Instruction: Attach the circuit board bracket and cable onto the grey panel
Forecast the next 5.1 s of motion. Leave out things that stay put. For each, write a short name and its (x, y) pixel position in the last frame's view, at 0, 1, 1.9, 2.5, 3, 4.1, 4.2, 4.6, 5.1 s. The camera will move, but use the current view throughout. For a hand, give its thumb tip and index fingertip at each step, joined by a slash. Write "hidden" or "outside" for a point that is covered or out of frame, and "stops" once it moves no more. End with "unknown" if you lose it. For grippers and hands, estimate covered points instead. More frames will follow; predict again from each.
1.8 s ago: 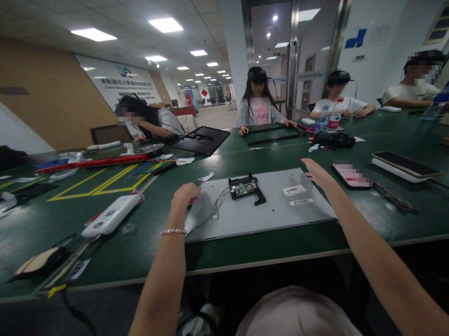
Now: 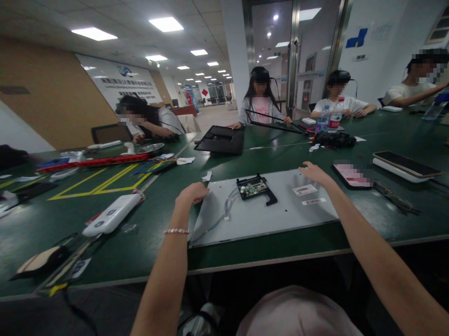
white tape strip: (208, 175) (208, 175) (207, 177) (206, 177) hidden hidden hidden (225, 173) hidden
left hand: (209, 194)/(203, 199) (202, 180)/(201, 175) (201, 178)/(203, 178) (202, 179)/(197, 180) (210, 182)/(211, 179) (208, 181)/(210, 178) (208, 179)/(213, 175) (222, 178)/(227, 176) (217, 178)/(222, 178)
right hand: (299, 169)/(303, 164) (300, 173)/(304, 166) (296, 179)/(299, 172) (295, 179)/(296, 172) (288, 182)/(289, 175) (293, 183)/(292, 175) (293, 182)/(293, 175) (293, 183)/(293, 175) (280, 185)/(275, 179)

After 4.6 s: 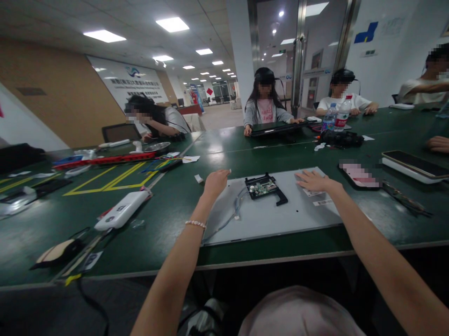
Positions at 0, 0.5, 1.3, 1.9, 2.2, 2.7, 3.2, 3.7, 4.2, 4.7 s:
black circuit board bracket: (263, 189) (263, 189) (262, 188) (265, 189) (270, 192) (272, 193) stops
white tape strip: (229, 171) hidden hidden hidden hidden hidden (211, 182) stops
left hand: (226, 176)/(231, 174) (221, 176)/(226, 176) (207, 182)/(209, 184) (206, 183)/(210, 185) (206, 184)/(210, 185) (208, 181)/(211, 182) (203, 176)/(206, 173) (208, 182)/(209, 182) (204, 183)/(209, 184) (207, 182)/(203, 180)
right hand: (297, 182)/(297, 174) (284, 184)/(279, 177) (273, 190)/(267, 183) (276, 194)/(274, 190) (283, 196)/(281, 194) (282, 190)/(281, 191) (280, 181)/(276, 173) (281, 198)/(273, 177) stops

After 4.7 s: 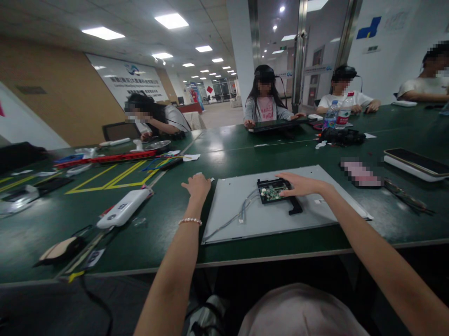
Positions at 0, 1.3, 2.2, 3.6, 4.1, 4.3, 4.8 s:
white tape strip: (212, 179) (211, 177) (251, 181) (266, 177) stops
left hand: (207, 180)/(203, 178) (207, 178)/(209, 181) (256, 181)/(260, 182) (264, 205)/(264, 174) (264, 205)/(266, 175) (262, 198)/(261, 172) (209, 178)/(206, 171)
right hand: (281, 195)/(273, 176) (281, 195)/(273, 176) (268, 186)/(259, 184) (271, 176)/(265, 176) (270, 181)/(263, 180) (269, 180)/(262, 180) (278, 168)/(272, 168)

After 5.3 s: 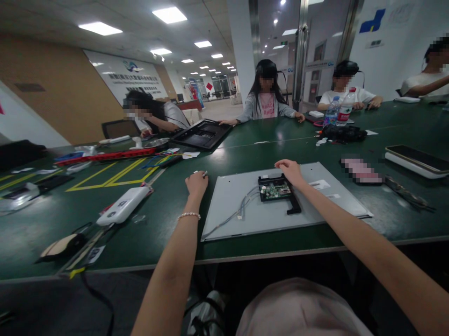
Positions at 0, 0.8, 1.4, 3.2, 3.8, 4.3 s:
white tape strip: (205, 174) (251, 173) (251, 178) (247, 196) stops
left hand: (205, 177)/(205, 175) (249, 176)/(251, 176) (251, 181)/(253, 180) (252, 195)/(242, 195) (247, 193)/(241, 195) (248, 200)/(241, 199)
right hand: (282, 166)/(275, 167) (260, 181)/(254, 172) (258, 184)/(253, 184) (259, 188)/(260, 193) (258, 198)/(252, 199) (257, 202)/(252, 207)

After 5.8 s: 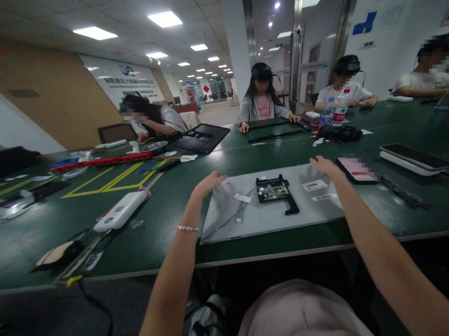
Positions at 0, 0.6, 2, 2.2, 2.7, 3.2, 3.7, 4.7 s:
grey metal panel: (272, 200) (268, 198) (242, 206) (234, 205) (226, 205) (224, 205) (220, 203) (220, 203)
black circuit board bracket: (273, 191) (271, 189) (239, 196) (232, 197) (224, 197) (222, 196) (220, 197) (215, 192)
grey cable: (236, 212) (233, 211) (203, 213) (201, 209) (171, 228) (167, 229) stops
white tape strip: (262, 178) (260, 177) (233, 183) (227, 184) (219, 184) (217, 184) (202, 175) (202, 175)
white tape strip: (243, 198) (240, 196) (211, 203) (206, 203) hidden hidden hidden hidden
left hand: (227, 177)/(222, 174) (228, 176)/(222, 173) (218, 179)/(211, 181) (214, 181)/(207, 182) (205, 179)/(196, 182) (206, 178)/(196, 182) (206, 177)/(196, 179) (211, 180)/(215, 176)
right hand: (310, 159)/(316, 159) (303, 157)/(307, 156) (267, 194)/(269, 178) (263, 196)/(260, 179) (256, 217)/(248, 197) unknown

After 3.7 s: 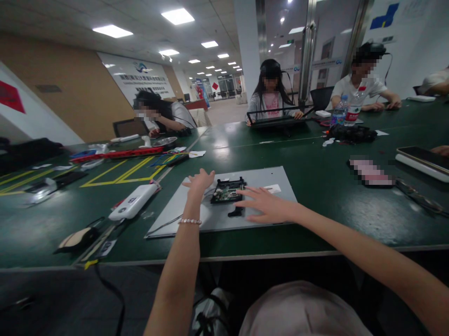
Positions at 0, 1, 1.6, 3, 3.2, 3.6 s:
black circuit board bracket: (228, 192) (223, 187) stops
left hand: (214, 172)/(203, 174) (219, 176)/(222, 172) (215, 169)/(218, 167) (190, 172)/(189, 168) unknown
right hand: (249, 220)/(234, 205) (233, 204)/(226, 205) stops

